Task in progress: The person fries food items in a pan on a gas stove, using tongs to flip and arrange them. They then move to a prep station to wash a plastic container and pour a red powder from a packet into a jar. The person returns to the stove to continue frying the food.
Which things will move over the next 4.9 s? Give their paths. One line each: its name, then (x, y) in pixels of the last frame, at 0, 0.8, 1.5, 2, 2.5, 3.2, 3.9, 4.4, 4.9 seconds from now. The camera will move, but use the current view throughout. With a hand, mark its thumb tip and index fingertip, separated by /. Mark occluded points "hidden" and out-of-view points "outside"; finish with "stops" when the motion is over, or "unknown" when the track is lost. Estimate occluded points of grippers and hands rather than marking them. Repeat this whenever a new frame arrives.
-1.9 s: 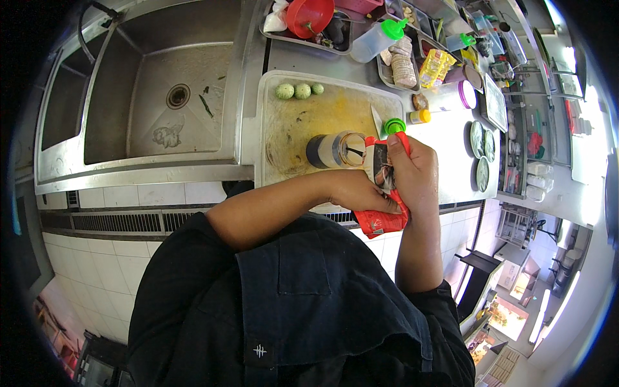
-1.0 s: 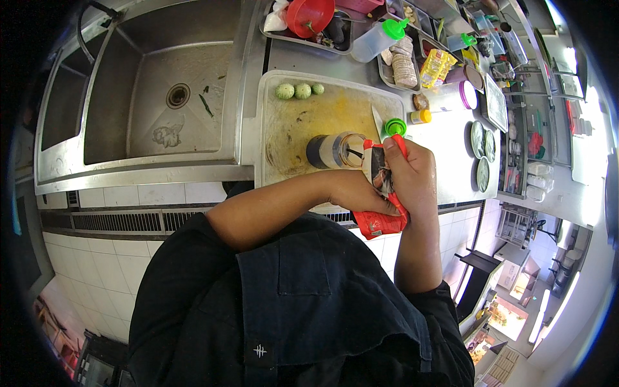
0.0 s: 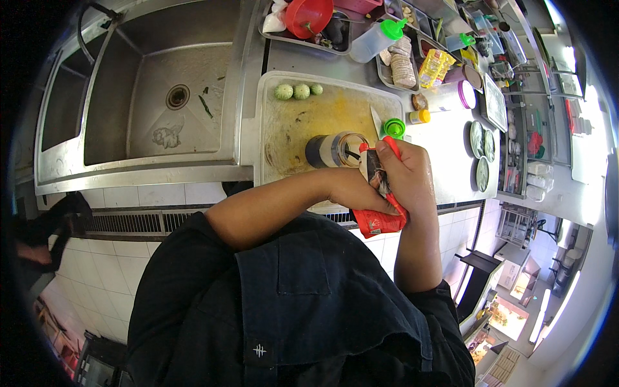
red and white sauce pouch: (380, 189) (381, 186) (386, 184) (421, 193) (438, 152) (450, 168) hidden hidden hidden
left hand: (389, 214)/(386, 207) (393, 214)/(374, 207) (375, 213)/(367, 199) (349, 215)/(350, 191) (320, 243)/(311, 230) (215, 274)/(217, 277) (179, 285)/(183, 284) (113, 311)/(112, 300) (91, 278)/(96, 278)
right hand: (381, 145)/(379, 161) (389, 143)/(385, 157) (423, 163)/(406, 171) (451, 190)/(439, 190) (447, 154)/(443, 152) (448, 166)/(471, 170) (126, 260)/(128, 249) (50, 280)/(53, 280) (44, 216)/(47, 207)

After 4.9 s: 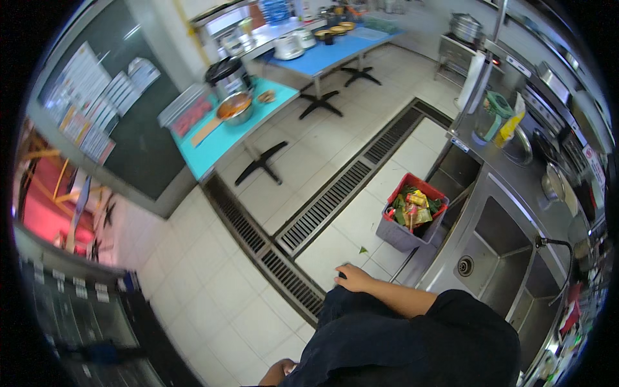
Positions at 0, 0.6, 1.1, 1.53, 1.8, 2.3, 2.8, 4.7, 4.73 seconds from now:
left hand: (289, 351)/(291, 353) (284, 228)/(285, 231) (306, 150)/(305, 154) (366, 91)/(367, 93) (366, 103)/(364, 108) (410, 80)/(407, 83) (471, 86)/(469, 88) (506, 106)/(503, 108) (506, 107)/(503, 109)
right hand: (336, 282)/(340, 272) (364, 221)/(370, 230) (393, 214)/(395, 217) (399, 171)/(398, 176) (431, 121)/(432, 125) (452, 124)/(452, 129) (478, 138)/(475, 140) (568, 112)/(569, 114) (568, 111)/(569, 113)

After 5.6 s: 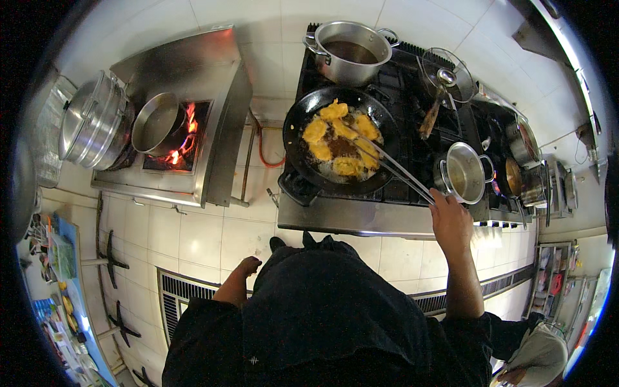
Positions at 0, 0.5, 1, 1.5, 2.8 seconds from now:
long metal tongs: (395, 168) (406, 159) (394, 189) (375, 194) (413, 185)
golden battered fritter: (344, 130) (335, 145) stops
right hand: (435, 208)/(437, 193) (441, 197)/(442, 185) (436, 217)/(436, 200) (423, 231)/(422, 211) (462, 225)/(462, 214)

